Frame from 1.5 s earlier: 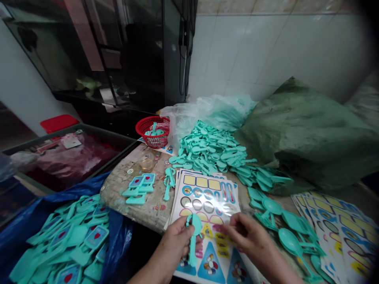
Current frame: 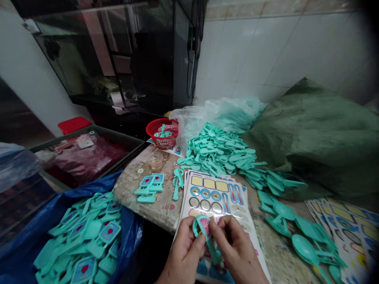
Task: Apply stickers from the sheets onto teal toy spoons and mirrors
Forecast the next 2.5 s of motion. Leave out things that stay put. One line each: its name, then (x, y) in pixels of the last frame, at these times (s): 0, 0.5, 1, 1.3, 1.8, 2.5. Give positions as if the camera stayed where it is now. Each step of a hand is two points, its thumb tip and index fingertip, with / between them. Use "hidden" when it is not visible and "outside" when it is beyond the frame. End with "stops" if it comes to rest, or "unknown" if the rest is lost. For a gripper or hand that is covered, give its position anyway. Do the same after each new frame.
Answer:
teal round toy spoon: (208, 238) (208, 240) (205, 241) (195, 244) (178, 184) (178, 184)
left hand: (207, 231)/(205, 222) (206, 231)/(203, 219) (205, 234)/(204, 225) (199, 230)/(197, 235) (173, 184)/(172, 180) (190, 230)/(197, 224)
right hand: (211, 222)/(219, 232) (211, 224)/(218, 234) (209, 226)/(217, 235) (203, 233)/(216, 240) (244, 227)/(252, 240) (259, 197)/(265, 202)

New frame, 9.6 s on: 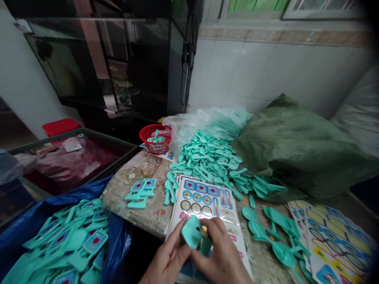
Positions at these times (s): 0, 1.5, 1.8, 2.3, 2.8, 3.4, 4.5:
teal square toy mirror: (194, 234) (186, 229) (186, 229) (186, 230) (186, 229) (186, 227) (190, 236)
blue heart sticker: (189, 185) (189, 185) (189, 185) (189, 185) (197, 183) (190, 220) (187, 226)
left hand: (188, 244)/(188, 219) (181, 210)/(185, 210) (181, 210)/(185, 208) (183, 209)/(187, 207) (183, 211)/(186, 212) (173, 206)/(185, 206) (169, 212)/(187, 210)
right hand: (194, 247)/(196, 225) (202, 187)/(202, 188) (201, 186)/(200, 188) (198, 189)/(199, 192) (203, 176)/(208, 185) (197, 218)/(205, 226) (192, 229)/(200, 235)

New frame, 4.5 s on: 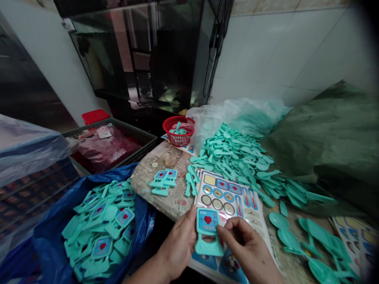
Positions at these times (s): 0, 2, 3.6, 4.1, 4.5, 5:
teal square toy mirror: (208, 230) (198, 233) (166, 174) stops
blue heart sticker: (208, 220) (199, 227) (168, 170) stops
teal square toy mirror: hidden hidden hidden hidden (284, 215) (205, 223)
left hand: (195, 205)/(213, 205) (194, 221)/(198, 225) unknown

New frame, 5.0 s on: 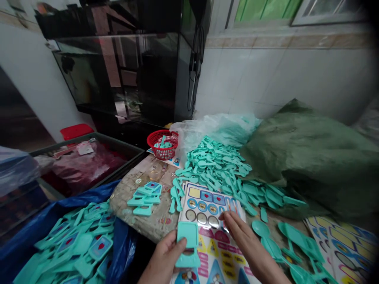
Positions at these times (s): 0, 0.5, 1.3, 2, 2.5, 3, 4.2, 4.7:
teal square toy mirror: (188, 242) (191, 232) (192, 233) (194, 238) (194, 240) (193, 243) (147, 201) (147, 201)
blue heart sticker: (206, 196) (206, 196) (224, 195) (197, 232) (193, 232) (193, 234) (150, 195) (150, 195)
left hand: (188, 237)/(191, 233) (192, 225)/(194, 217) (192, 227)/(194, 219) (181, 222)/(195, 220) (180, 225)/(192, 221) (187, 230)/(195, 222) (143, 187)/(141, 181) (161, 222)/(167, 213)
right hand: (226, 213)/(220, 218) (217, 198)/(217, 201) (230, 189)/(235, 200) (204, 233)/(211, 242) (202, 235)/(208, 242) (199, 237)/(206, 246) (248, 216)/(259, 231) (253, 189)/(253, 190)

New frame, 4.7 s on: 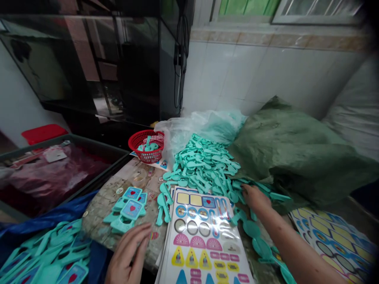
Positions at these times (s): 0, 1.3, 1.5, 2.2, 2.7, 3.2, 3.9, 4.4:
teal square toy mirror: hidden (185, 249) (185, 249) (185, 253) (183, 256) (184, 258) (182, 264) (174, 279)
blue heart sticker: (208, 202) (208, 202) (208, 202) (232, 183) (186, 245) (184, 247) (182, 253) (176, 267)
left hand: (144, 243)/(151, 231) (183, 239)/(188, 235) (183, 240)/(188, 237) (186, 242)/(189, 239) (172, 237)/(186, 233) (170, 242)/(184, 234) (183, 255)/(189, 243) (175, 261)/(182, 254)
right hand: (242, 189)/(242, 190) (220, 205)/(220, 209) (218, 207)/(220, 211) (236, 189)/(241, 202) (196, 248)/(203, 255) (193, 251)/(201, 258) (190, 260)/(200, 265) (196, 253)/(198, 251)

